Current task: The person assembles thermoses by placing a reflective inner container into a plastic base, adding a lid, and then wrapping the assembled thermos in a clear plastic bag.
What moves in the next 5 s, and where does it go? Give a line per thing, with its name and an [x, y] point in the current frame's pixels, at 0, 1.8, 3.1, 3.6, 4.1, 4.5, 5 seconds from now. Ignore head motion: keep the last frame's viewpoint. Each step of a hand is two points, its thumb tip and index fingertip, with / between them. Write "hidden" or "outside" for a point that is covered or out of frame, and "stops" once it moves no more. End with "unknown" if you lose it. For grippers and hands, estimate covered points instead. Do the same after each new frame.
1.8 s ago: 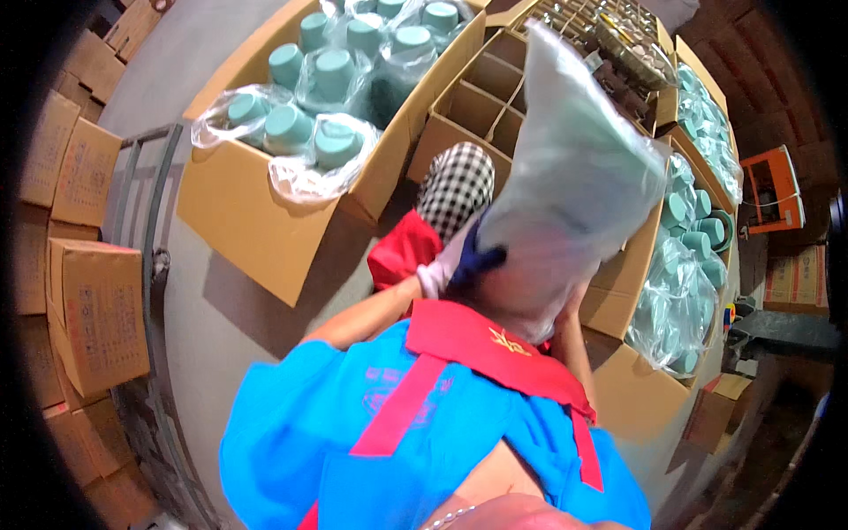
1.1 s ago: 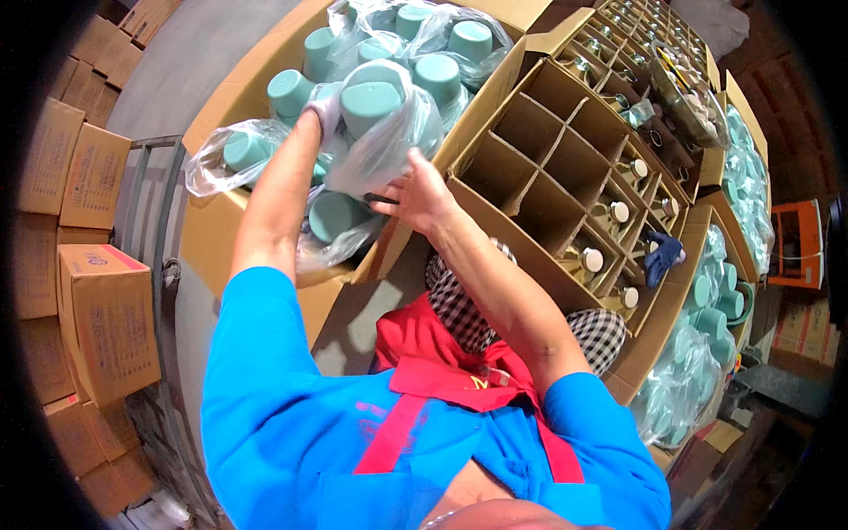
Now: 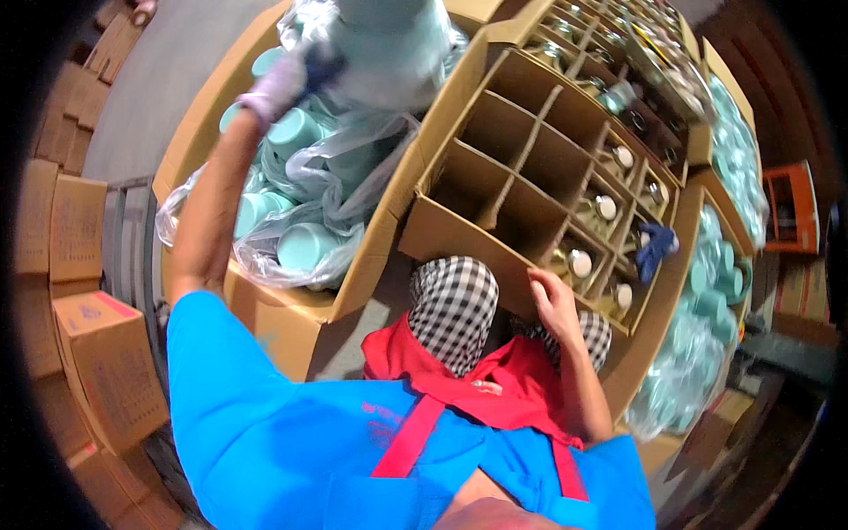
teal thermos body: [387, 46] [569, 326] [595, 327] [587, 343] [587, 343] [628, 450] [595, 386]
teal thermos end cap: hidden [663, 265] [679, 281] [676, 212] [666, 258] [722, 353] [688, 280]
clear plastic bag: [387, 66] [660, 296] hidden [470, 360] stops
silver glass thermos liner: [595, 209] hidden hidden hidden [667, 226] [739, 296] [632, 334]
left hand: [307, 59]/[316, 58] [511, 312]/[538, 291] [685, 190]/[678, 186] [677, 153]/[669, 146] [677, 218]/[699, 199] [789, 246]/[804, 166] [666, 326]/[672, 309]
right hand: [534, 285]/[532, 273] [759, 408]/[755, 327] [725, 281]/[700, 268] [736, 253]/[703, 215] [673, 282]/[669, 272] [758, 329]/[732, 238] [692, 284]/[681, 242]

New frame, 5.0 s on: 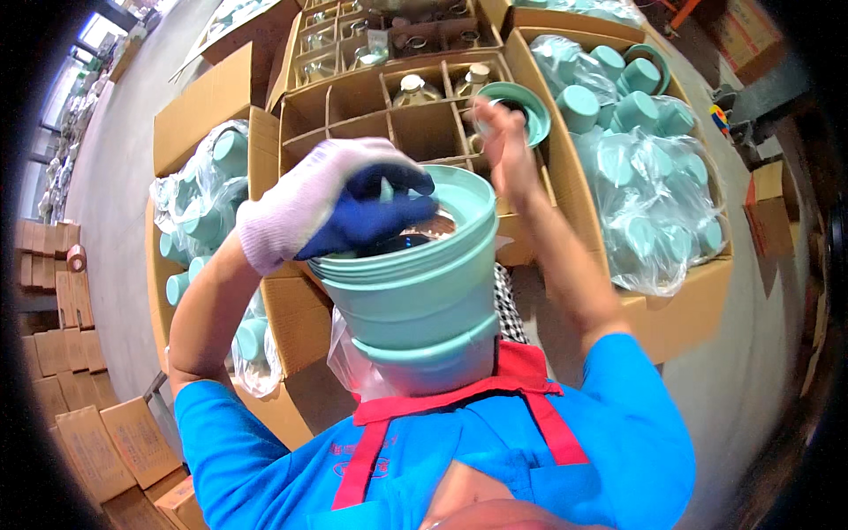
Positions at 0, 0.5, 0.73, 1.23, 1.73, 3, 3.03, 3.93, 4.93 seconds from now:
teal thermos body: [417, 305] [422, 302] [422, 302] [431, 323] [431, 337] [422, 292] [426, 289] [537, 358] [534, 378]
teal thermos end cap: [513, 115] [524, 49] [509, 80] [407, 205] [418, 220] [386, 216] [399, 202] [660, 332] [630, 411]
clear plastic bag: [347, 355] [347, 355] [347, 355] [347, 355] [347, 355] [347, 355] [347, 355] [394, 340] [444, 350]
left hand: [399, 200]/[419, 173] [394, 111]/[433, 55] [405, 131]/[440, 44] [316, 192]/[313, 128] [404, 311]/[363, 197] [296, 211]/[331, 183] [300, 197]/[335, 171] [387, 277]/[386, 253] [500, 257]/[515, 272]
right hand: [505, 117]/[484, 94] [532, 16]/[473, 1] [547, 23]/[466, 4] [519, 90]/[406, 151] [515, 308]/[476, 139] [531, 102]/[444, 135] [533, 91]/[449, 126] [694, 319]/[678, 300] [657, 419]/[639, 418]

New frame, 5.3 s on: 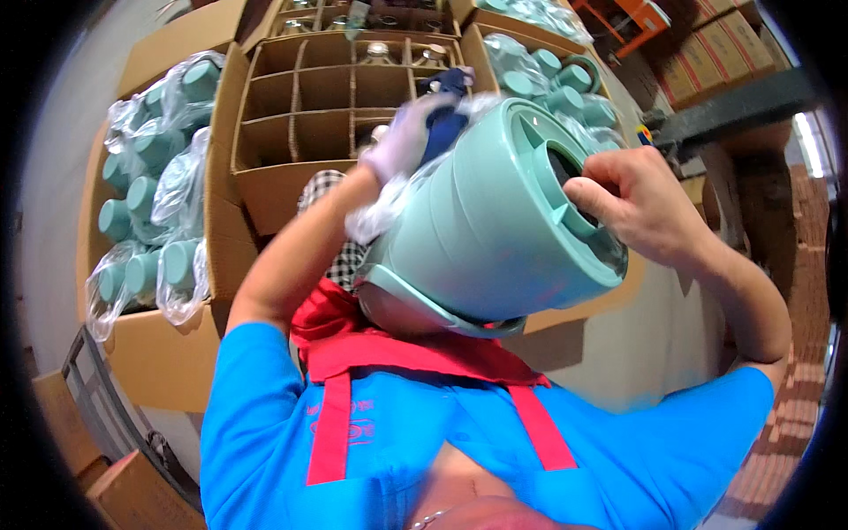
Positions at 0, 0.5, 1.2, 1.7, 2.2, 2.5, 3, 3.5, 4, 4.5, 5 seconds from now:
teal thermos body: [466, 238] [422, 192] [393, 151] [389, 172] [163, 134] [183, 119] [187, 178] stops
teal thermos end cap: [556, 196] [444, 112] [399, 84] [413, 84] hidden hidden hidden hidden hidden hidden hidden
clear plastic bag: [391, 201] [449, 6] [378, 124] [377, 152] [157, 118] [189, 140] [193, 195] stops
blue and white work glove: [453, 82] [453, 82] [453, 82] [453, 82] [453, 82] [453, 82] [453, 82] [448, 67] [414, 124] [404, 133] [409, 160]
left hand: [457, 110]/[457, 109] [344, 14]/outside [386, 302]/[403, 286] [352, 256]/[343, 200] [125, 103]/[137, 79] [146, 119]/[156, 114] [154, 112]/[149, 104] [385, 73]/[397, 90] [385, 100]/[403, 102] [381, 118]/[374, 109] [433, 202]/[432, 190]
right hand: [569, 200]/[593, 207] [477, 45]/[479, 52] [487, 142]/[430, 131] [471, 196]/[433, 173] [206, 75]/[179, 97] [202, 117]/[197, 144] [488, 77]/[491, 76] [464, 56]/[470, 47] [422, 124]/[425, 113] [411, 126]/[420, 119] [399, 166]/[380, 151]

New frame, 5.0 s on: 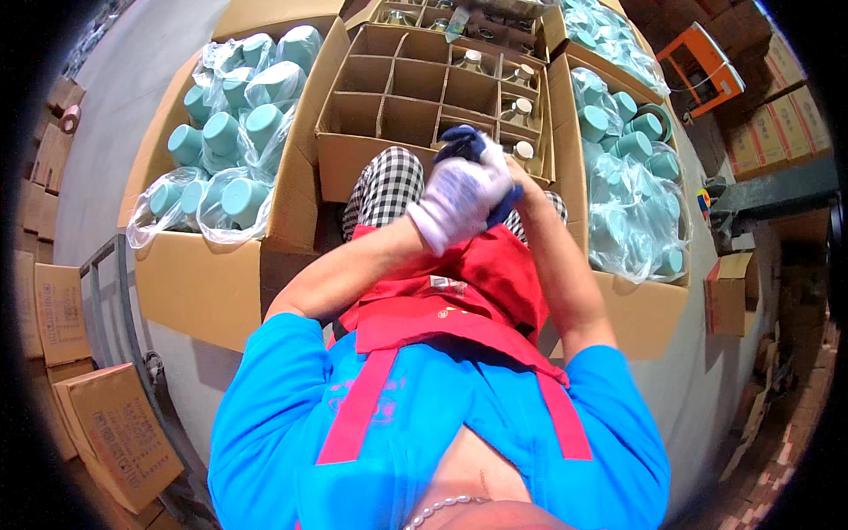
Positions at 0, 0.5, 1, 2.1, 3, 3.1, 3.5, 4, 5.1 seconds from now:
teal thermos body: hidden hidden hidden hidden [229, 93] [229, 93] [229, 93] [229, 93] [246, 30]
clear plastic bag: hidden hidden hidden hidden hidden hidden hidden [228, 87] [308, 37]
blue and white work glove: [480, 156] [460, 160] [429, 190] hidden hidden hidden hidden hidden hidden
left hand: [495, 196]/[497, 185] [469, 254]/[470, 247] [459, 264]/[463, 260] [494, 297]/[497, 303] [573, 266]/[574, 271] [513, 205]/[522, 192] [425, 150]/[415, 143] [211, 85]/[216, 80] [274, 129]/[285, 97]
right hand: [470, 160]/[454, 143] [444, 134]/[439, 140] [402, 193]/[391, 178] [451, 188]/[425, 168] [382, 295]/[345, 279] [345, 238]/[317, 218] [385, 75]/[393, 60] [387, 109]/[387, 85] [449, 33]/[409, 41]

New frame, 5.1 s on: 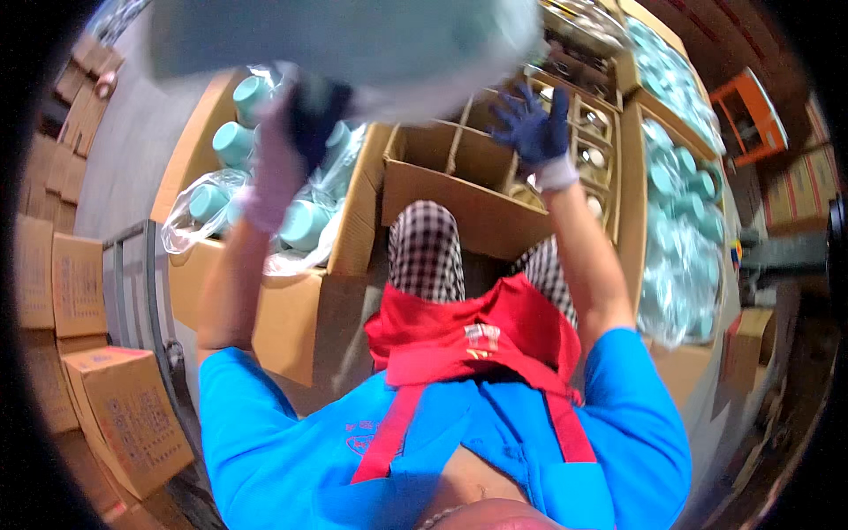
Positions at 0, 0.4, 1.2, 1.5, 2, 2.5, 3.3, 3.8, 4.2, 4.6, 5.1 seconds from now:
teal thermos body: [344, 40] [564, 266] [555, 265] [582, 214] [577, 202] [595, 172] [549, 216] [535, 260] [535, 260] [525, 264] [546, 257]
teal thermos end cap: hidden [628, 184] [583, 180] [596, 157] [587, 149] [613, 125] [591, 129] [622, 178] [622, 178] [622, 178] [613, 131]
clear plastic bag: [411, 60] [563, 214] [436, 313] stops
silver glass thermos liner: [527, 195] hidden hidden hidden hidden hidden hidden hidden [683, 112] [598, 192] [593, 191]
left hand: [373, 177]/[390, 141] [604, 154]/[608, 122] [429, 175]/[460, 158] [568, 114]/[576, 107] [529, 96]/[527, 88] [534, 97]/[530, 91] [566, 117]/[562, 109] [569, 174]/[560, 170] [678, 166]/[723, 138] [599, 183]/[628, 156] [627, 120]/[649, 104]
right hand: [561, 90]/[513, 84] [648, 168]/[640, 148] [587, 151]/[580, 149] [611, 195]/[597, 158] [618, 147]/[602, 126] [632, 117]/[608, 110] [642, 131]/[630, 107] [634, 208]/[628, 195] [705, 136]/[665, 96] [652, 203]/[624, 157] [631, 137]/[626, 118]

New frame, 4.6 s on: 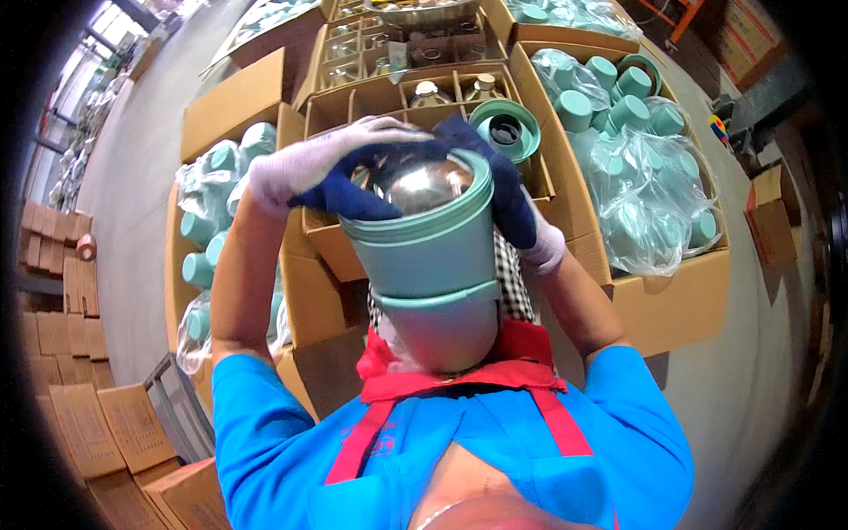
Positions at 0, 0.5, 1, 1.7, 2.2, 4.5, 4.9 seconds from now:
teal thermos body: [431, 272] [432, 261] [432, 261] [426, 259] [439, 253] [429, 288] [484, 327]
teal thermos end cap: [504, 131] [481, 88] [553, 50] [413, 151] [422, 161] [422, 202] [566, 253]
left hand: [392, 181]/[424, 127] [409, 91]/[430, 54] [383, 84]/[398, 17] [356, 195]/[371, 130] [363, 188]/[365, 130] [370, 193]/[389, 179] [384, 218]/[369, 178]
right hand: [495, 152]/[459, 118] [494, 84]/[484, 67] [480, 62]/[454, 35] [479, 120]/[452, 95] [518, 100]/[456, 104] [516, 116]/[461, 132] [584, 234]/[562, 195]

